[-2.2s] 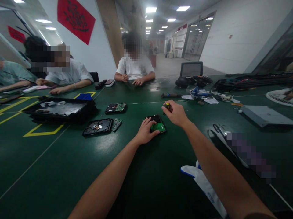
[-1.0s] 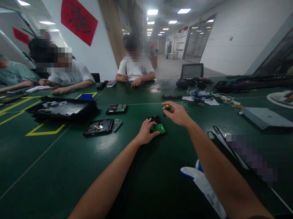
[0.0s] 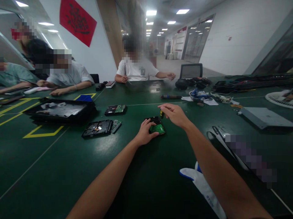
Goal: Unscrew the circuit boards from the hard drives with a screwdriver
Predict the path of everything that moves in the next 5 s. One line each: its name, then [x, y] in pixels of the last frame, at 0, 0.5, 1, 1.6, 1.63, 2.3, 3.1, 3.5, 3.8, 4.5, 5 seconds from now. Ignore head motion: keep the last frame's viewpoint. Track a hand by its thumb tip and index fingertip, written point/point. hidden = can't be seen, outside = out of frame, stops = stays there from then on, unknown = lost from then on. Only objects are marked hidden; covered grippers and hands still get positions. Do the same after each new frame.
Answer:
right hand: [161, 107]/[159, 109] [163, 105]/[159, 109] [163, 105]/[161, 108] [163, 105]/[161, 109] [163, 105]/[161, 108] [161, 106]/[164, 107] [161, 109]/[162, 105] stops

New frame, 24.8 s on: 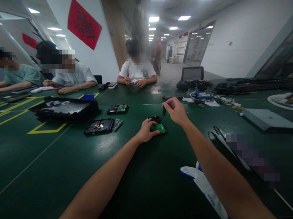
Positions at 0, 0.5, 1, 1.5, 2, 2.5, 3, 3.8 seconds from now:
right hand: [164, 104]/[166, 103] [163, 107]/[161, 103] [162, 106]/[162, 103] [164, 106]/[163, 103] [164, 109]/[162, 103] [166, 113]/[165, 104] [167, 116]/[169, 105] [167, 118]/[172, 106]

